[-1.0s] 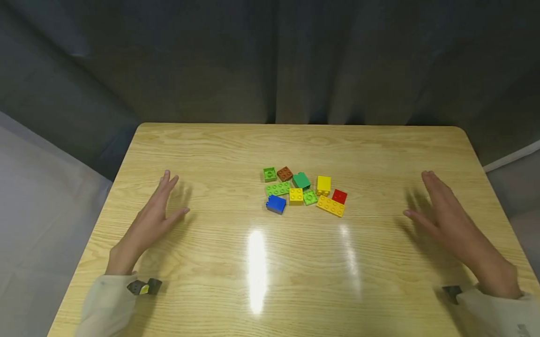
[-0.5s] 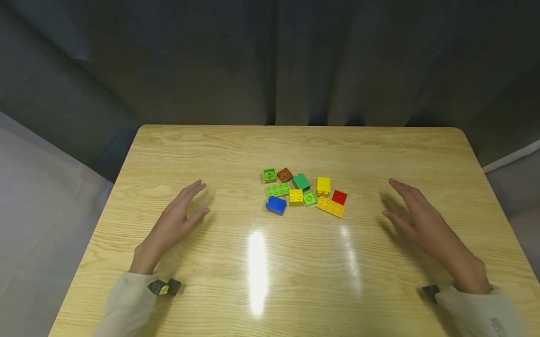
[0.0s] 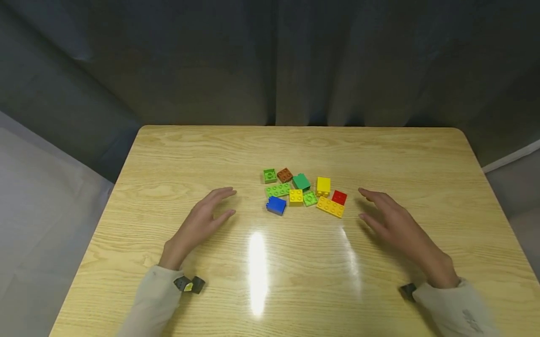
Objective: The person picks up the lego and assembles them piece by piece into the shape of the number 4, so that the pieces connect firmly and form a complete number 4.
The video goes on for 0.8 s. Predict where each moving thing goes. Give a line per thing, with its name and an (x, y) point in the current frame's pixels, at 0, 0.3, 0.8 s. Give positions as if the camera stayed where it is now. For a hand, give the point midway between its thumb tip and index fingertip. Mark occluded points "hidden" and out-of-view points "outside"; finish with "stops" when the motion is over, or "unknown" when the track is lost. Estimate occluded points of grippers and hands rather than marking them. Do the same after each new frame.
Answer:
left hand: (244, 201) (259, 202) (277, 204)
right hand: (364, 203) (349, 207) (320, 204)

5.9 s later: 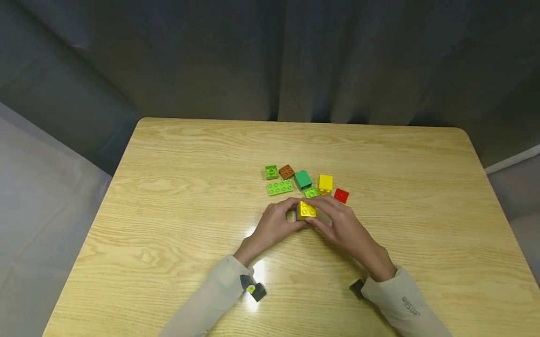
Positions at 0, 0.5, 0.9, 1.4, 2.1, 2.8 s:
left hand: (314, 211) (314, 212) (314, 212) (314, 214) (311, 215) (290, 193)

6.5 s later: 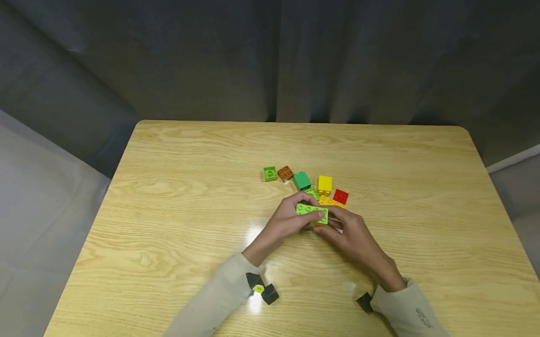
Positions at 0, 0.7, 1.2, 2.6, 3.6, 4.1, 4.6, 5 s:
long yellow-orange plate: (331, 202) (331, 202) (331, 202) (332, 205) (334, 213) (334, 194) (305, 207) (299, 207)
left hand: (328, 209) (325, 211) (324, 216) (324, 217) (320, 214) (317, 208) (312, 196) (312, 197)
right hand: (322, 218) (325, 214) (324, 215) (342, 210) (344, 213) (345, 198) (317, 210) (312, 212)

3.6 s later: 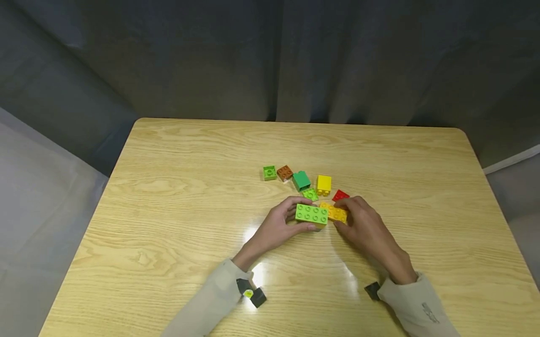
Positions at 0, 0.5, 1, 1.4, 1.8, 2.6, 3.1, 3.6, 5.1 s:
long lime green plate: (311, 214) (312, 215) (315, 217) (315, 217) (315, 216) (318, 216) (319, 217) (318, 217) (326, 219)
long yellow-orange plate: (333, 213) (333, 193) (305, 206) (299, 206) (297, 206) (298, 209) (298, 210) (297, 211) (304, 215)
left hand: (320, 213) (316, 207) (311, 195) (312, 197) (310, 197) (314, 200) (316, 204) (315, 204) (314, 199)
right hand: (343, 213) (344, 197) (317, 209) (311, 211) (318, 214) (318, 215) (318, 215) (317, 215) (325, 218)

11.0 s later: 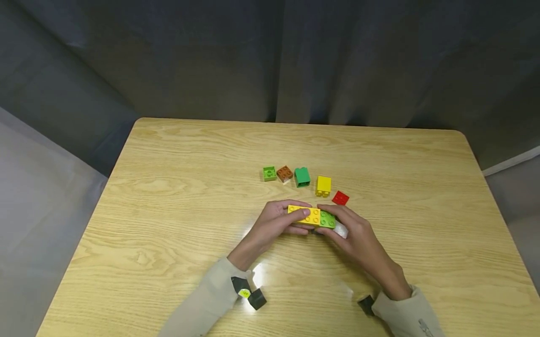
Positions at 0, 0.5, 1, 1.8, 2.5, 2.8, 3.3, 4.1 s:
small red square piece: (341, 198) (341, 198) (340, 199) (341, 206) (337, 204) (334, 205) (329, 211) (326, 215)
right hand: (326, 218) (339, 206) (345, 200) (347, 207) (343, 205) (341, 207) (336, 212) (332, 217)

